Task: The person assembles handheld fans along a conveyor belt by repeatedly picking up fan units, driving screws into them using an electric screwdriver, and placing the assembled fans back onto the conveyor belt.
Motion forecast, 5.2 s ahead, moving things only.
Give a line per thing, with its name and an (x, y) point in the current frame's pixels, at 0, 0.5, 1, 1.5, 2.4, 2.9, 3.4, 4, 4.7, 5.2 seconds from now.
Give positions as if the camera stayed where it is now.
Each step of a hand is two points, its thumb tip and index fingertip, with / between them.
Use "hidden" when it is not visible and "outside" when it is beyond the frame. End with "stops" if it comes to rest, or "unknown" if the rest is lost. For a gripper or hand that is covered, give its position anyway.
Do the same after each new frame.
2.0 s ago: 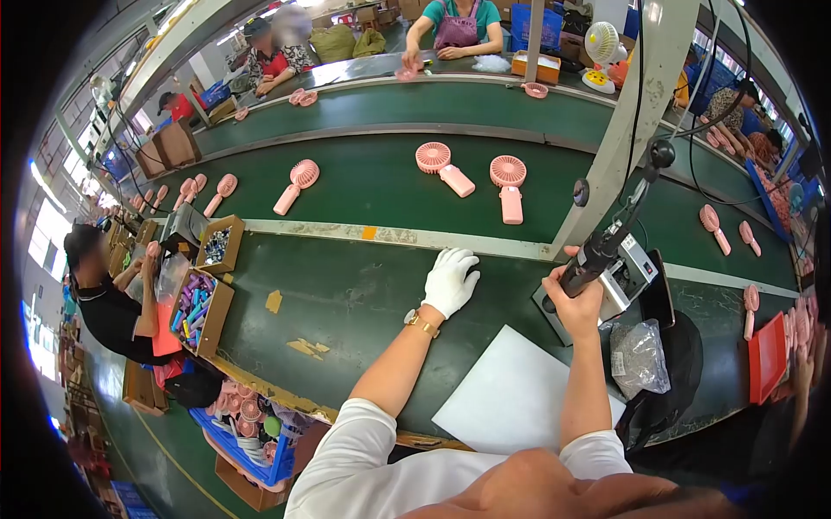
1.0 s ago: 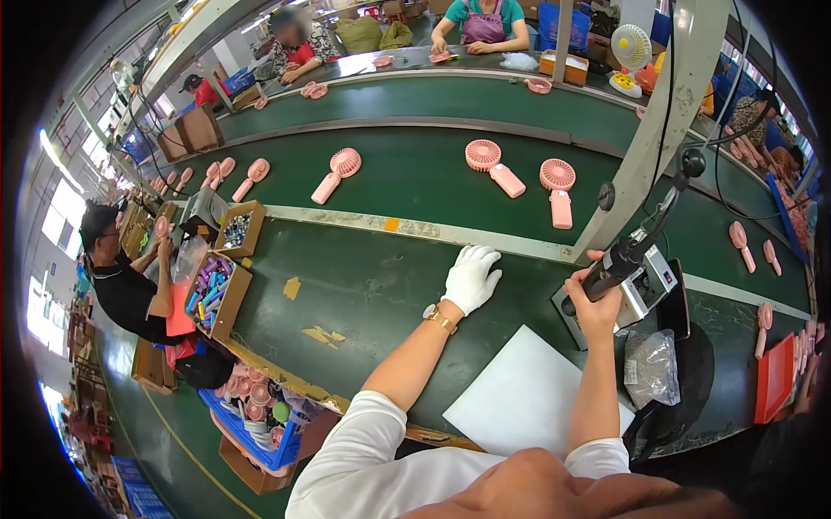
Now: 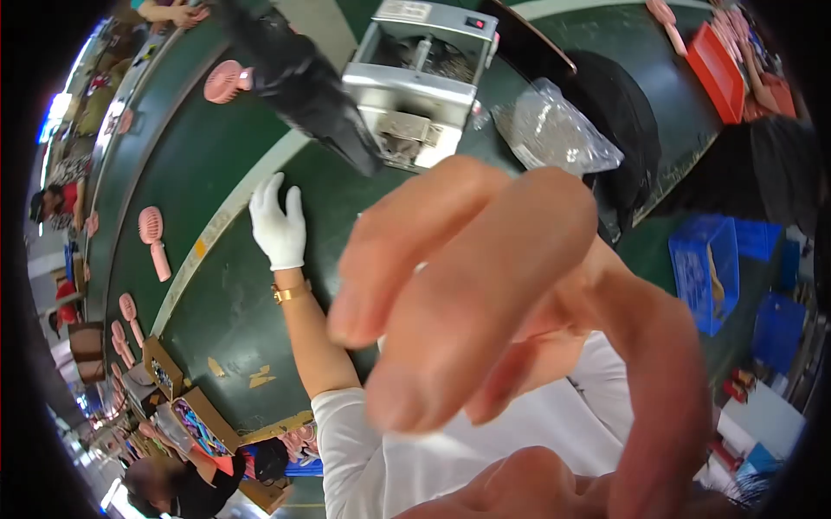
black electric screwdriver: (305, 91) (305, 91) (305, 91) (305, 91) (388, 76) (357, 106) (351, 144) (402, 124) (349, 140) (343, 151)
pink handheld fan: (153, 240) (153, 240) (153, 240) (153, 240) (310, 231) (329, 235) (325, 238) (331, 234) (337, 224) (337, 226)
left hand: (293, 189)/(279, 175) (293, 188)/(280, 174) (295, 187)/(281, 175) (202, 189)/(189, 188) (346, 228)/(344, 217) (365, 233)/(362, 221) (361, 237)/(359, 217) (373, 236)/(364, 218) (395, 235)/(381, 221) (393, 233)/(378, 221)
right hand: (492, 427)/(469, 397) (569, 442)/(587, 445) (557, 450)/(580, 463) (318, 137)/(344, 27) (330, 140)/(340, 77) (313, 171)/(310, 119) (311, 201)/(305, 165) (329, 175)/(336, 114) (298, 197)/(304, 142) (303, 200)/(311, 154)

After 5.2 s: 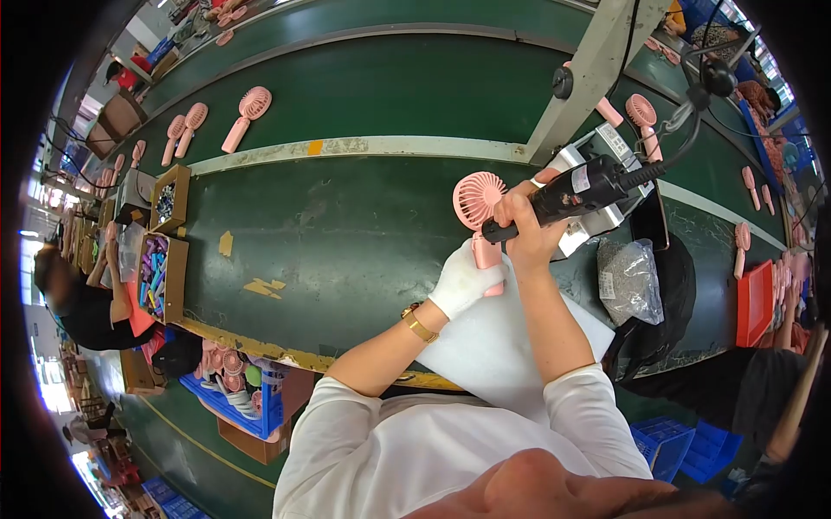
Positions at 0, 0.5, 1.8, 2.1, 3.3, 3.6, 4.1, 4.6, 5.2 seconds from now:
black electric screwdriver: (567, 195) (586, 200) (611, 199) (595, 185) (609, 197) (604, 200) (612, 214) (582, 219) (567, 186)
pink handheld fan: (483, 231) (482, 231) (477, 66) stops
left hand: (504, 268)/(491, 252) (501, 264)/(490, 247) (290, 312)/(283, 285) (288, 311)/(281, 283) (284, 309)/(277, 283) (304, 337)/(307, 305) (305, 332)/(310, 306) (312, 334)/(315, 311) (315, 339)/(327, 301)
right hand: (513, 196)/(535, 177) (527, 196)/(553, 171) (555, 192)/(586, 176) (543, 188)/(570, 172) (553, 192)/(589, 166) (552, 186)/(593, 165) (537, 200)/(585, 172) (521, 208)/(570, 174) (548, 195)/(594, 158)

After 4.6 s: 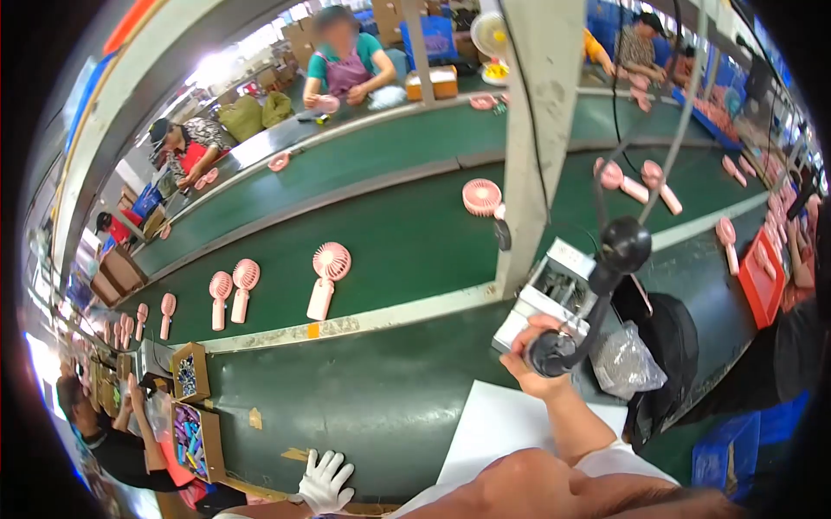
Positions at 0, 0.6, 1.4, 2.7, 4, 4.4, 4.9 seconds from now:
black electric screwdriver: (551, 353) (525, 345) (536, 343) (572, 338) (576, 336) (554, 320) (557, 313)
pink handheld fan: (327, 278) (327, 278) (327, 278) (354, 349) (357, 380) (370, 379) (449, 374)
pink handheld fan: (243, 288) (243, 288) (243, 288) (243, 288) (309, 333) (314, 354) (314, 354)
pink handheld fan: (219, 298) (219, 298) (219, 298) (219, 298) (284, 342) (278, 378) (278, 378)
left hand: (353, 487)/(351, 469) (357, 491)/(359, 461) (401, 367)/(413, 340) (343, 340)/(330, 333) (319, 349)/(300, 345) (379, 398)/(357, 386) (463, 389)/(463, 384)
right hand: (496, 362)/(529, 319) (510, 357)/(538, 315) (499, 357)/(531, 315) (509, 349)/(545, 306) (514, 344)/(545, 310) (507, 344)/(529, 314) (508, 341)/(530, 312)

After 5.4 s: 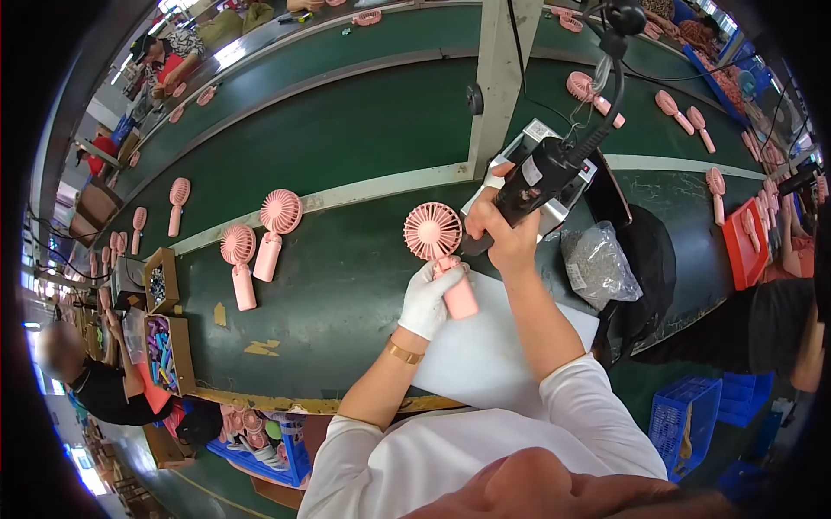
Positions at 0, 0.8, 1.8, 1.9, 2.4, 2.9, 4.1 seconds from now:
black electric screwdriver: (532, 186) (501, 194) (527, 183) (524, 186) (510, 201) (512, 204) (504, 189)
pink handheld fan: (440, 257) (439, 259) (441, 258) (441, 257) (438, 261) (432, 259) (430, 110)
left hand: (459, 270)/(457, 262) (456, 269)/(457, 259) (474, 283)/(461, 262) (476, 283)/(463, 264) (474, 285)/(464, 270) (476, 283)/(467, 272) (279, 250)/(269, 239)
right hand: (480, 203)/(494, 170) (444, 235)/(455, 198) (473, 200)/(496, 174) (473, 200)/(495, 172) (455, 219)/(469, 186) (454, 225)/(467, 196) (466, 218)/(499, 164)

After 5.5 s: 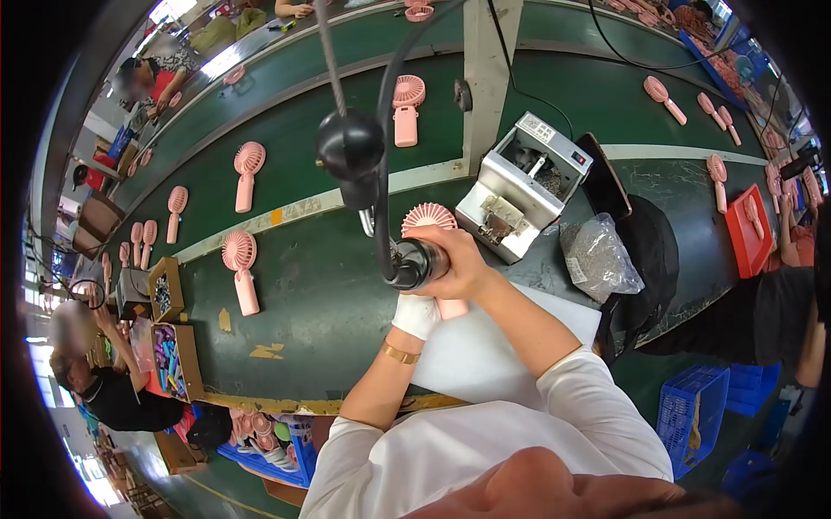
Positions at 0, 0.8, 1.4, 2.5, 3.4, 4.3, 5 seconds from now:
black electric screwdriver: (415, 262) (504, 177) (530, 174) (499, 219) (526, 192) (511, 186) (421, 272)
pink handheld fan: (435, 247) (436, 257) (431, 260) (428, 260) (513, 98) stops
pink handheld fan: (247, 174) (247, 174) (247, 174) (247, 174) (345, 209) (402, 257) (406, 249)
left hand: (442, 262)/(439, 246) (470, 284)/(458, 265) (469, 284)/(457, 274) (462, 277)/(450, 262) (412, 227)/(407, 217) (452, 269)/(451, 262) (428, 256)/(439, 250)
right hand: (404, 295)/(403, 231) (456, 212)/(470, 179) (483, 191)/(500, 164) (463, 241)/(473, 194) (466, 216)/(490, 170) (470, 215)/(470, 176) (406, 293)/(403, 241)

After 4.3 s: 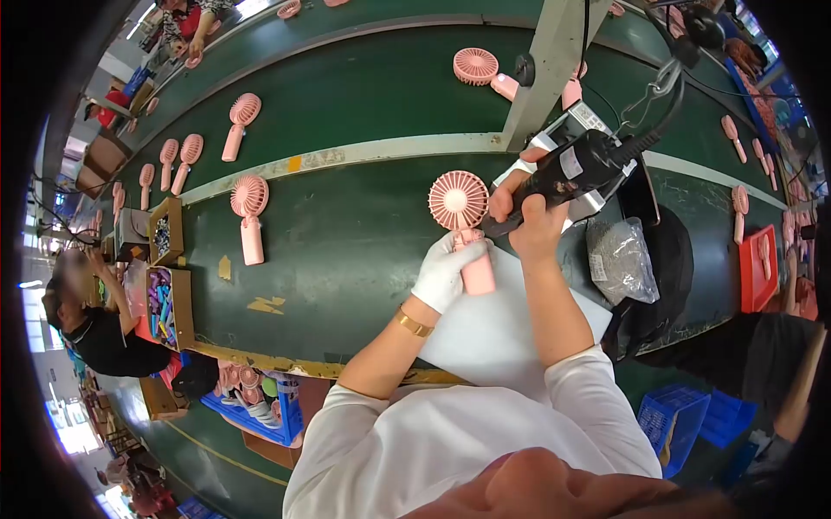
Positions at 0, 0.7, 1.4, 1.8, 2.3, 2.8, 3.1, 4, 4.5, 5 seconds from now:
black electric screwdriver: (569, 174) (458, 244) (574, 169) (548, 193) (529, 197) (588, 187) (583, 183) (566, 171) (542, 186) (542, 214)
pink handheld fan: (465, 228) (456, 219) (455, 240) (429, 253) (425, 251) (366, 70) stops
pink handheld fan: (240, 123) (240, 123) (240, 123) (240, 123) (240, 123) (240, 123) (293, 100) (458, 229) stops
left hand: (482, 245)/(480, 237) (455, 227)/(468, 223) (492, 256)/(482, 234) (495, 259)/(484, 244) (495, 254)/(483, 236) (408, 110)/(373, 94) (309, 103)/(293, 105) (475, 238)/(474, 231) stops
right hand: (525, 194)/(525, 154) (437, 264)/(444, 209) (520, 182)/(537, 153) (518, 214)/(515, 161) (497, 216)/(498, 172) (532, 196)/(564, 149) (524, 197)/(555, 145) (541, 197)/(527, 152) (496, 216)/(498, 171) (491, 232)/(510, 176)

